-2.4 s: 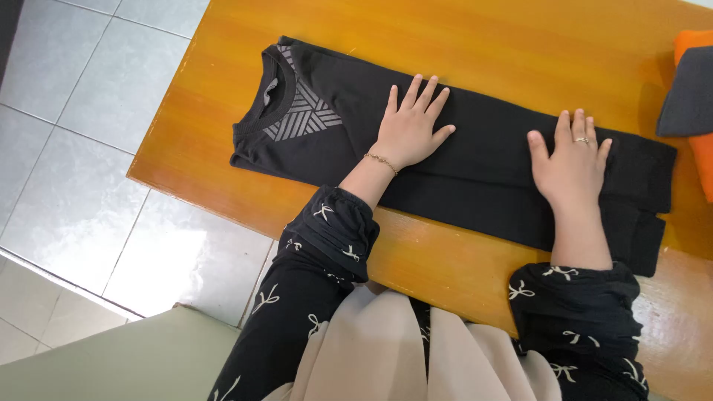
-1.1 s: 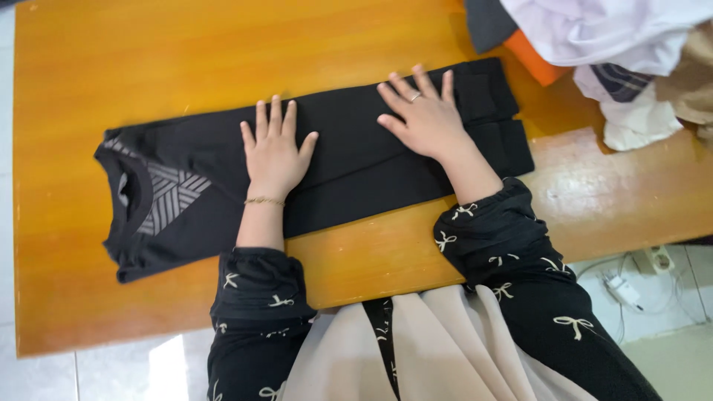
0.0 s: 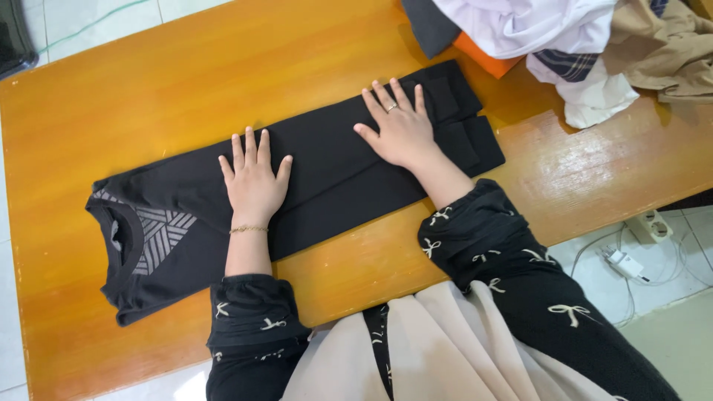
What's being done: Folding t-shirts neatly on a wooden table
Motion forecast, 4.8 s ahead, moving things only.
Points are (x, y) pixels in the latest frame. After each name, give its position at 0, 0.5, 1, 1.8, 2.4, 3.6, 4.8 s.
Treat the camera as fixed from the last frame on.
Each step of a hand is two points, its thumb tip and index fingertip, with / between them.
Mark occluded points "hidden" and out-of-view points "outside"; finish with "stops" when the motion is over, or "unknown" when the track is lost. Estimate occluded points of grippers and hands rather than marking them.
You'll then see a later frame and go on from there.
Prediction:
left hand: (289, 156)/(265, 133) (339, 168)/(325, 136) (171, 169)/(143, 157) (323, 153)/(288, 121) (335, 153)/(309, 131) (332, 152)/(307, 128) (329, 154)/(302, 128)
right hand: (358, 127)/(365, 92) (355, 126)/(364, 89) (356, 129)/(365, 93) (354, 131)/(363, 97) (341, 151)/(326, 127) (360, 130)/(369, 93) (348, 140)/(343, 109)

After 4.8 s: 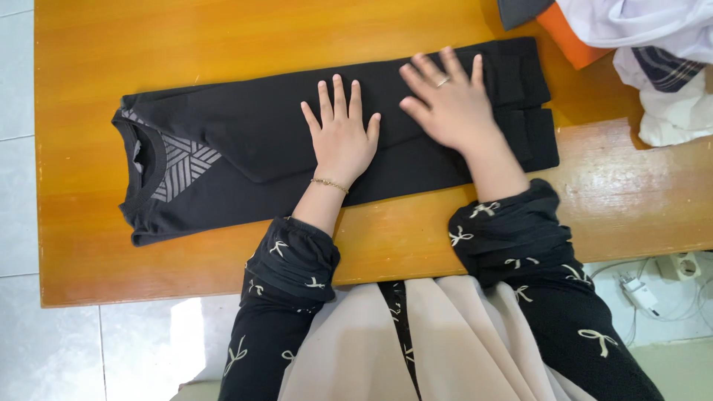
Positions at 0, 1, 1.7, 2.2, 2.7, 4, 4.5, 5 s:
left hand: (378, 116)/(355, 82) (379, 115)/(356, 82) (376, 117)/(353, 82) (401, 95)/(387, 60) (274, 86)/(259, 61) (268, 108)/(235, 85) (269, 106)/(236, 82) (270, 89)/(241, 62)
right hand: (403, 103)/(403, 69) (411, 91)/(417, 59) (412, 92)/(429, 50) (408, 94)/(424, 52) (408, 93)/(424, 53) stops

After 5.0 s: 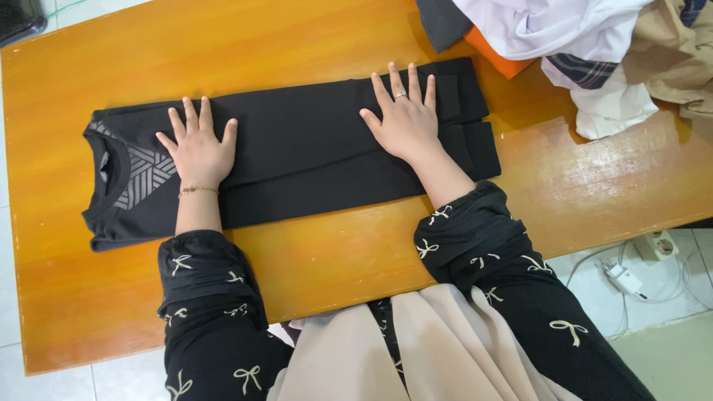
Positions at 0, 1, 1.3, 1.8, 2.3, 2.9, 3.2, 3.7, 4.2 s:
black long-sleeve shirt with gray geometric print: (295, 154) (295, 154) (295, 154) (295, 154) (295, 154) (297, 156) (286, 142) (303, 150) (319, 125)
left hand: (233, 122)/(204, 99) (357, 132)/(341, 103) (358, 133)/(342, 103) (355, 132)/(343, 105) (357, 134)/(343, 105) (290, 121)/(251, 110) (303, 104)/(276, 80) (313, 105)/(280, 72) (341, 92)/(312, 58)
right hand: (361, 110)/(376, 74) (363, 113)/(377, 77) (363, 113)/(377, 70) (354, 121)/(353, 93) (380, 122)/(379, 85) (422, 148)/(410, 113) (421, 183)/(422, 143) (407, 263)/(396, 208) (380, 256)/(369, 209)

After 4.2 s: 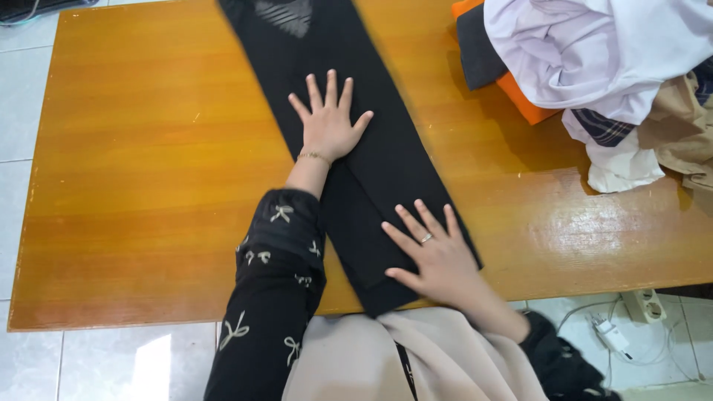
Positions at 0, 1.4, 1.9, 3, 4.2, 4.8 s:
black long-sleeve shirt with gray geometric print: (351, 139) (364, 152) (365, 151) (355, 145) (359, 126) (355, 125)
left hand: (371, 113)/(349, 79) (332, 307)/(329, 292) (326, 286)/(326, 277) (323, 252)/(326, 259) (310, 160)/(280, 129) (371, 187)/(358, 150)
right hand: (389, 273)/(384, 225) (439, 288)/(436, 264) (427, 298)/(435, 240) (424, 266)/(408, 254) (422, 155)/(433, 119) (379, 177)/(384, 138)

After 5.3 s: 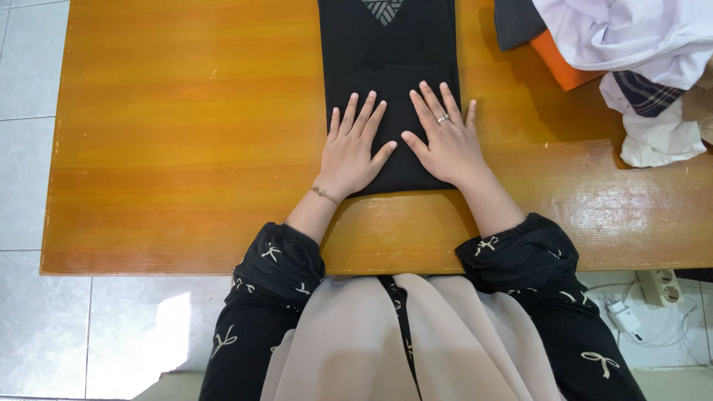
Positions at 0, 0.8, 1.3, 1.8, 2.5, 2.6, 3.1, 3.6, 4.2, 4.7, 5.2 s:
black long-sleeve shirt with gray geometric print: (391, 87) (391, 87) (391, 87) (391, 87) (391, 87) (391, 77) (392, 71) (394, 71) (397, 69) (397, 68) (403, 126)
left hand: (395, 142)/(384, 103) (357, 128)/(342, 91) (383, 148)/(373, 109) (393, 165)/(387, 123) (394, 186)/(401, 139) (394, 188)/(399, 138) (375, 169)/(390, 139) (372, 169)/(390, 141) (353, 169)/(373, 137) (346, 160)/(348, 136) (350, 221)/(358, 181)
right hand: (404, 132)/(412, 92) (417, 130)/(441, 83) (392, 147)/(411, 102) (402, 146)/(413, 103) (414, 187)/(403, 145) (413, 183)/(402, 144) (418, 161)/(408, 136) (426, 165)/(404, 140) (450, 158)/(428, 132) (471, 145)/(468, 123) (501, 209)/(492, 159)

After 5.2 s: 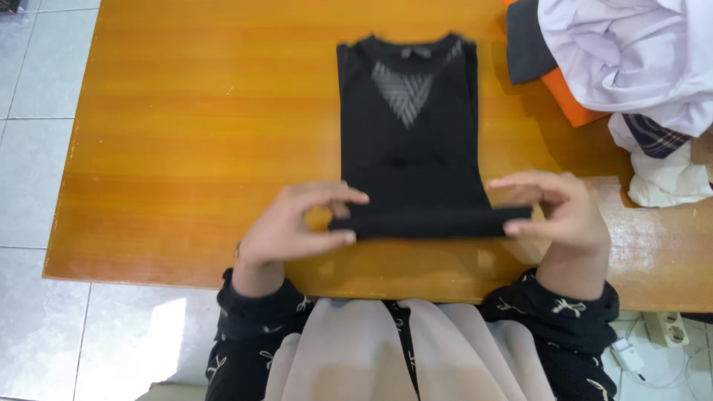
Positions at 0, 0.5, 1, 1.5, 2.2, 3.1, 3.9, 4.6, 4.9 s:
black long-sleeve shirt with gray geometric print: (412, 150) (417, 193) (414, 172) (413, 173) (413, 173) (413, 173) (401, 174) (295, 98) (217, 58)
left hand: (355, 239)/(365, 201) (342, 192)/(356, 160) (343, 166)/(326, 110) (363, 168)/(354, 121) (408, 185)/(387, 144) (369, 154)/(344, 124) (445, 230)/(435, 177) (333, 137)/(320, 94) (235, 96)/(225, 51)
right hand: (505, 235)/(496, 185) (528, 176)/(494, 148) (472, 151)/(494, 107) (467, 154)/(480, 119) (421, 171)/(447, 130) (446, 150)/(467, 113) (465, 146)/(491, 117) (460, 162)/(480, 133) (455, 165)/(476, 135)

